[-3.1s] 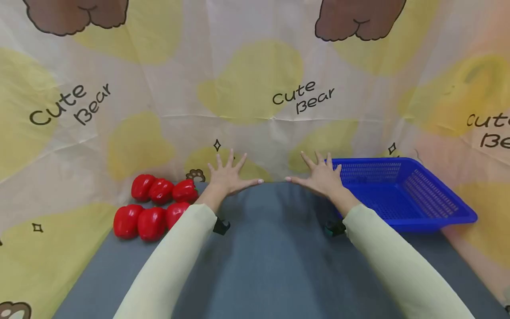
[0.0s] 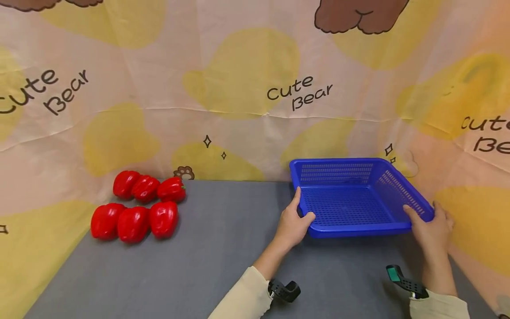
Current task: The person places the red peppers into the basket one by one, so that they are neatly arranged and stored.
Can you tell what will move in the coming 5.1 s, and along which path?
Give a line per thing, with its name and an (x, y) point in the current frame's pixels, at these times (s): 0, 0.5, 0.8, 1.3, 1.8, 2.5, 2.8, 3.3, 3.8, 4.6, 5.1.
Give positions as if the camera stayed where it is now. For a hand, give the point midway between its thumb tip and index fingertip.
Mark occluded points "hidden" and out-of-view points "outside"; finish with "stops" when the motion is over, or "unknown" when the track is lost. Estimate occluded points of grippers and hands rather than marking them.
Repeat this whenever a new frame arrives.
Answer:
blue plastic basket: (356, 197) (342, 196) (329, 195) (309, 194) (283, 193) (263, 193) stops
left hand: (301, 199) (285, 199) (272, 197) (248, 195) (222, 195) (198, 195) (198, 195) (194, 195) (165, 199) (177, 210) (177, 210)
right hand: (424, 204) (405, 201) (389, 200) (363, 199) (338, 198) (318, 203) stops

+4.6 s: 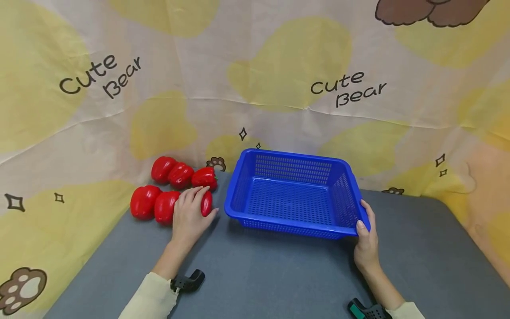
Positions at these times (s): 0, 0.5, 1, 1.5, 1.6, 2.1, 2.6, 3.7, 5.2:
red bell pepper: (201, 204) (202, 205) (203, 206) (206, 207) (206, 207) (209, 211) (209, 212) (204, 199) (251, 172)
left hand: (210, 200) (210, 201) (208, 202) (209, 201) (209, 200) (204, 199) (205, 199) (196, 187) (249, 161)

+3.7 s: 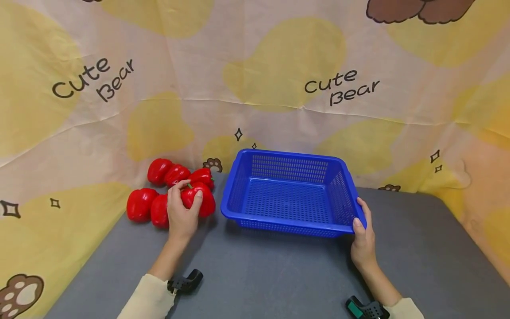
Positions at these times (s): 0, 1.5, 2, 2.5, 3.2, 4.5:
red bell pepper: (199, 200) (245, 172) (252, 181) (257, 191) (256, 194) (258, 198)
left hand: (193, 188) (244, 161) (256, 177) (262, 188) (262, 194) (262, 196)

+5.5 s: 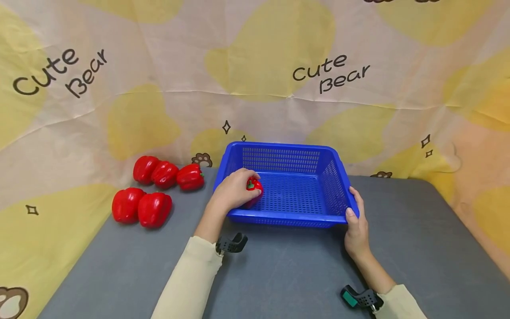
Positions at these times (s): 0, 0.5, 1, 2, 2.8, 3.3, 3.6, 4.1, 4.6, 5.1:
red bell pepper: (155, 209) (155, 209) (155, 209) (155, 209) (155, 209) (158, 211) (160, 212) (164, 211) (170, 207) (177, 198)
left hand: (256, 185) (253, 173) (218, 167) (151, 177) (162, 200) (164, 204) (165, 206) (168, 205) (171, 204) (179, 197)

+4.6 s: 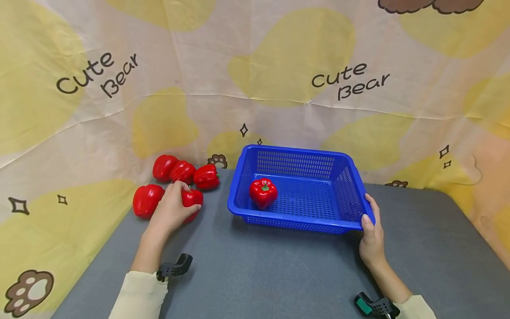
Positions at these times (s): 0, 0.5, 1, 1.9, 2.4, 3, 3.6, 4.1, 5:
red bell pepper: (190, 204) (197, 195) (202, 196) (203, 198) (204, 192) (235, 176) (287, 184) (287, 191) (283, 190)
left hand: (189, 201) (197, 195) (201, 197) (205, 198) (205, 190) (240, 174) (289, 181) (290, 190) (285, 189)

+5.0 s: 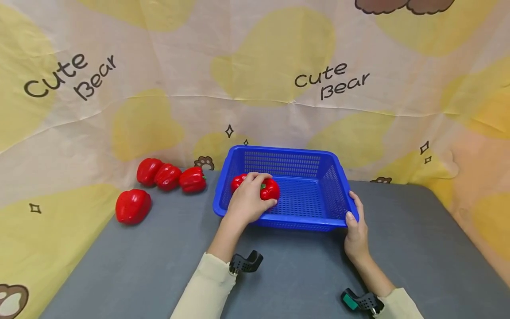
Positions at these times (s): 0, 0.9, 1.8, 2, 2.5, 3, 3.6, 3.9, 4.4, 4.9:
left hand: (271, 189) (275, 190) (276, 190) (276, 190) (277, 190) (278, 188) (262, 170) (239, 170) (198, 176) (138, 172)

